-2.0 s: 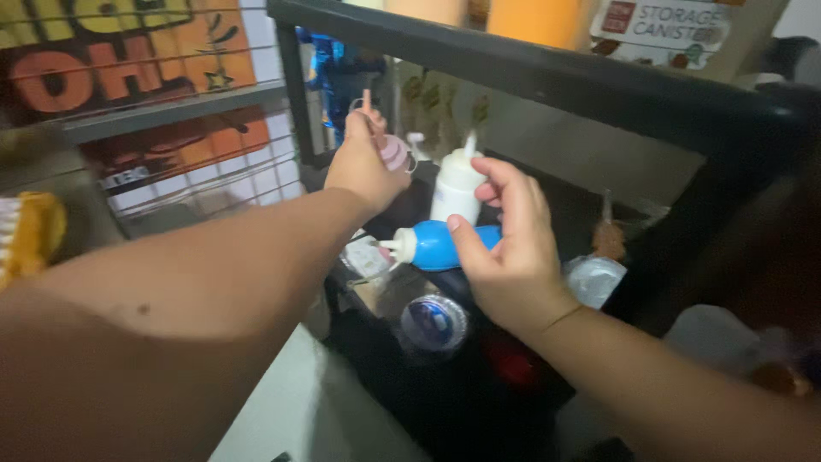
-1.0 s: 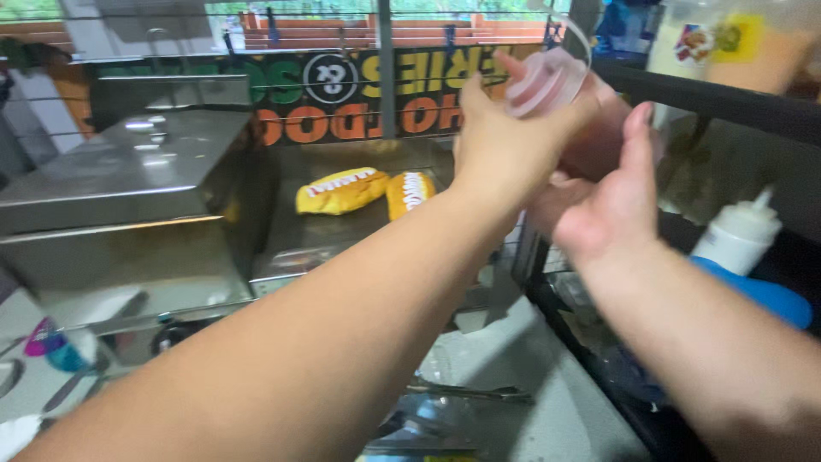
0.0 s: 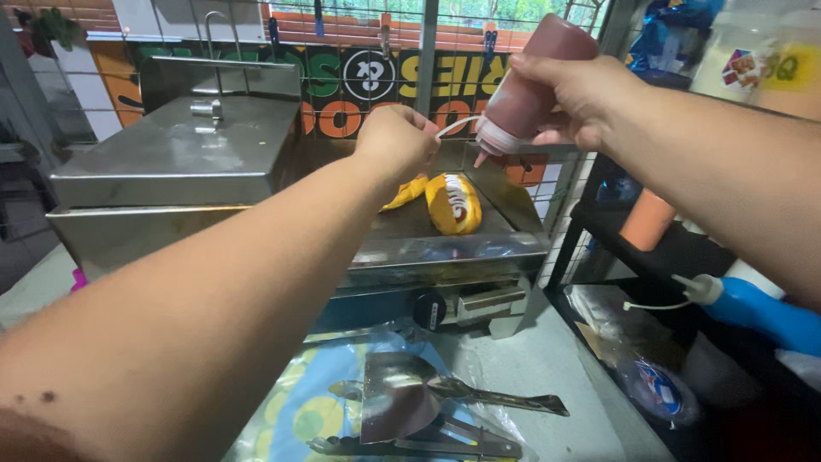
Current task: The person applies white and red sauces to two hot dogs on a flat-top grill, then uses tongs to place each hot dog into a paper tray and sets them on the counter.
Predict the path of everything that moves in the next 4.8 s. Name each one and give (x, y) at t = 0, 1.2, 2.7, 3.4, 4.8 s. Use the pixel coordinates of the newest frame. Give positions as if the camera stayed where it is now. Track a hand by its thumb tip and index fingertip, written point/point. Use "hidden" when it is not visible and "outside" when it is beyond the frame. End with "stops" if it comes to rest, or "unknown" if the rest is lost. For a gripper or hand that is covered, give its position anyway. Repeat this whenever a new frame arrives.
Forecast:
red sauce squeeze bottle: (532, 87) (507, 120) (503, 116) (502, 111) (500, 109)
left hand: (432, 140)/(432, 138) (420, 140)/(416, 146) (423, 141)/(415, 145) (423, 139)/(417, 141) (419, 136)/(413, 134)
right hand: (520, 60)/(524, 64) (494, 105)/(496, 105) (488, 101)/(492, 93) (485, 96)/(492, 90) (485, 91)/(491, 88)

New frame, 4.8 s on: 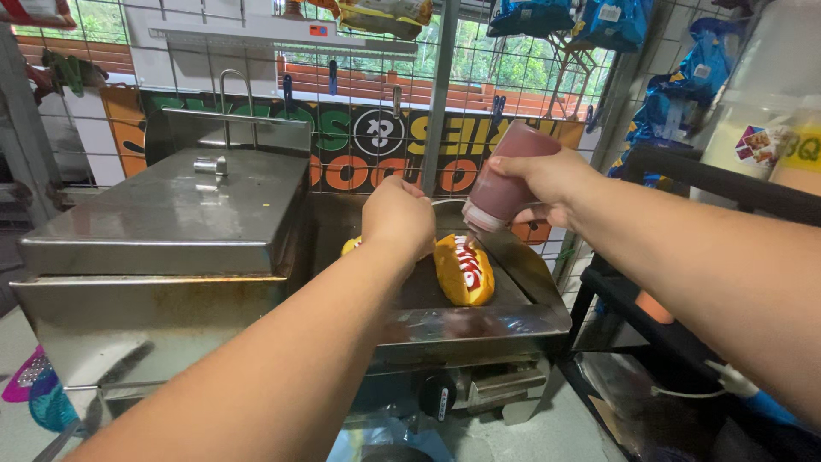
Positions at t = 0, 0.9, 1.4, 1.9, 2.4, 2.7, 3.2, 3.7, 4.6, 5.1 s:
red sauce squeeze bottle: (508, 178) (509, 169) (505, 168) (498, 169) (498, 170) (498, 168) (516, 174) (494, 159) (421, 173) (406, 179)
left hand: (425, 203)/(418, 200) (432, 198)/(422, 192) (429, 200)/(420, 193) (425, 200)/(414, 189) (425, 197)/(413, 190) (423, 197)/(412, 189) (437, 187)/(426, 183) (382, 147)/(365, 147) (325, 187)/(337, 181) (326, 197)/(338, 187)
right hand: (493, 161)/(499, 157) (494, 154)/(502, 146) (490, 152)/(496, 149) (484, 154)/(492, 148) (481, 157)/(489, 150) (481, 153)/(493, 147) (508, 147)/(515, 149) (495, 123)/(499, 134) (406, 149)/(413, 149) (391, 161)/(393, 166)

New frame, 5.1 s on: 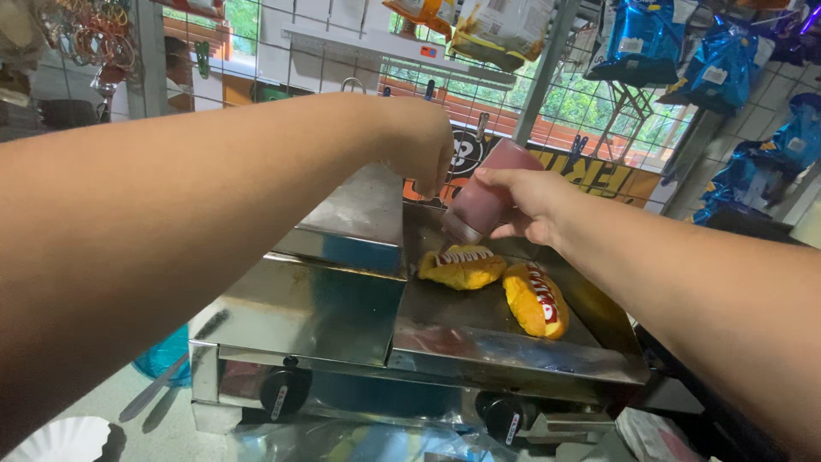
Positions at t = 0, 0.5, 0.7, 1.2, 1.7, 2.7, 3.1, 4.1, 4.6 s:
red sauce squeeze bottle: (489, 191) (489, 188) (491, 189) (500, 185) (501, 188) (509, 196) (510, 193) (519, 190) (528, 193)
left hand: (421, 196)/(430, 188) (418, 193)/(429, 188) (420, 197)/(430, 192) (429, 197)/(435, 191) (432, 198)/(438, 195) (435, 205)/(429, 196) (439, 202)/(435, 193) (448, 201)/(451, 188) (459, 217)/(463, 199)
right hand: (480, 172)/(477, 177) (481, 167)/(486, 167) (482, 171)/(481, 172) (489, 168)/(493, 166) (491, 171)/(496, 166) (496, 178)/(499, 174) (500, 175)/(504, 169) (507, 174)/(515, 167) (517, 178)/(526, 169)

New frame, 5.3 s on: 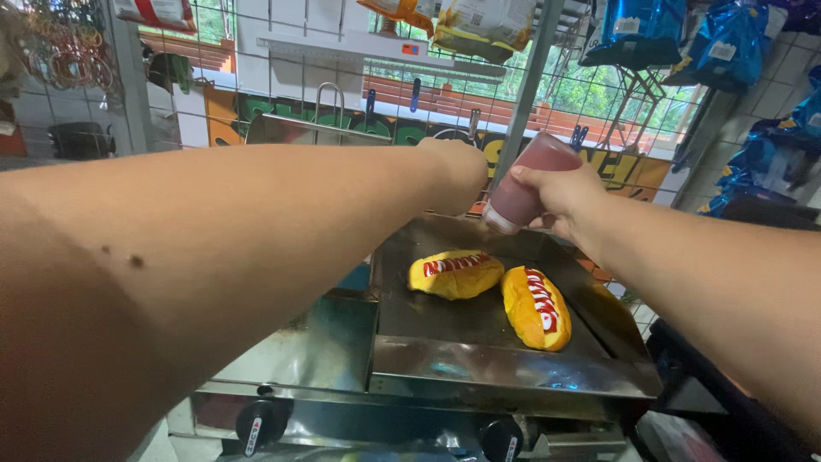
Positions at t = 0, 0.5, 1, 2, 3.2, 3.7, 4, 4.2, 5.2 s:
red sauce squeeze bottle: (530, 182) (533, 184) (542, 191) (600, 200) (672, 349) (653, 422) (657, 429) (664, 451) outside
left hand: (452, 206)/(463, 199) (461, 215)/(471, 205) (467, 207)/(471, 202) (486, 183)/(488, 181) (557, 343)/(558, 331) (577, 410)/(560, 391) (674, 456)/(601, 330) outside/(664, 407) outside
right hand: (516, 169)/(529, 158) (517, 173)/(535, 161) (529, 175)/(547, 170) (643, 155)/(610, 196) (767, 322)/(691, 321) (719, 384)/(642, 386) (726, 425)/(637, 406) (722, 436)/(638, 444) outside

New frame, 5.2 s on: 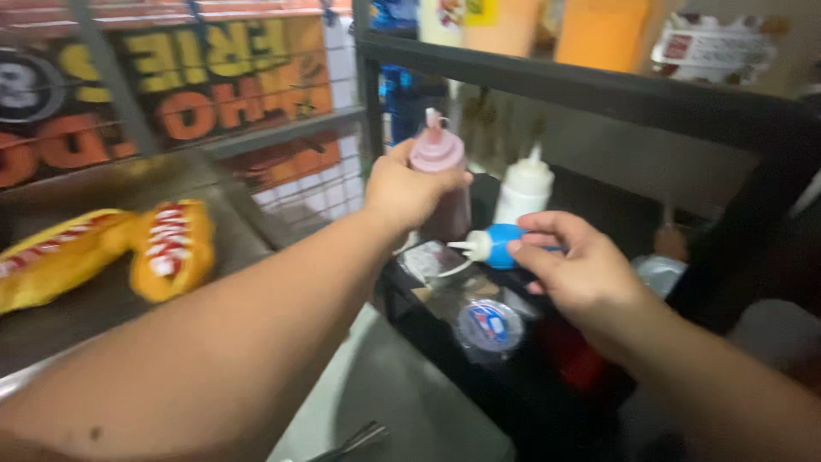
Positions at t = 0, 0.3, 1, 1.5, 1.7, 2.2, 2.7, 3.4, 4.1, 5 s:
red sauce squeeze bottle: (440, 182) (448, 195) (470, 190) stops
left hand: (467, 180)/(442, 147) (467, 189)/(445, 164) (471, 186)/(431, 152) (117, 352)/(123, 298) outside outside outside outside outside outside
right hand: (515, 250)/(515, 232) (512, 285)/(502, 268) (499, 258)/(487, 260) (348, 376)/(341, 368) outside/(269, 457) outside outside outside outside outside/(353, 454)

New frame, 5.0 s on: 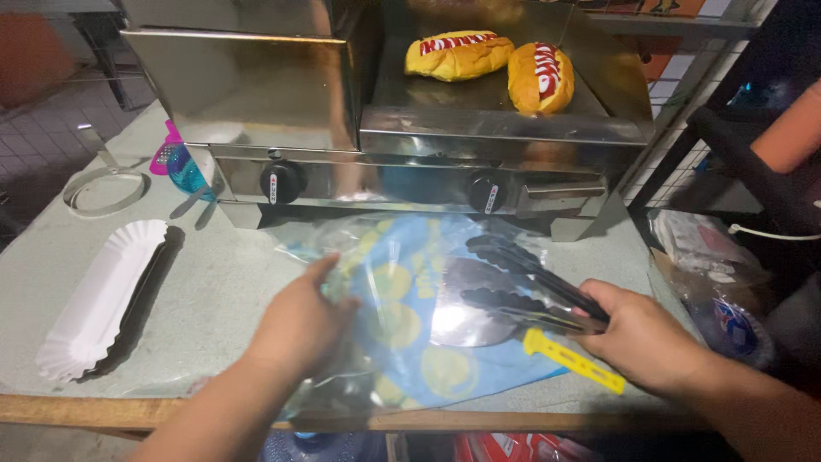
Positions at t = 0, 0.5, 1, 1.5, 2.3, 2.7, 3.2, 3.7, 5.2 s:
metal tongs: (536, 285) (574, 239) (443, 215) (430, 220) (444, 179) (251, 191) (128, 253) (131, 251) (788, 158)
white paper tray: (103, 299) (103, 299) (103, 299) (103, 299) (103, 299) (103, 299) (102, 296) (99, 301) (533, 174)
blue patterned mat in clear plastic: (417, 314) (434, 325) stops
left hand: (354, 306)/(331, 259) (377, 260)/(333, 214) (513, 223)/(536, 269) (474, 210)/(498, 235) (436, 238)/(432, 217) (178, 231)/(177, 215) (117, 335)/(89, 321) (71, 319)/(54, 327) (495, 146)/(477, 136)
right hand: (569, 338)/(577, 320) (569, 300)/(598, 292) (488, 308)/(470, 289) (508, 335)/(498, 326) (489, 265)/(470, 265) (320, 270)/(317, 261) (177, 297)/(198, 320) (178, 294)/(207, 321) (639, 234)/(634, 230)

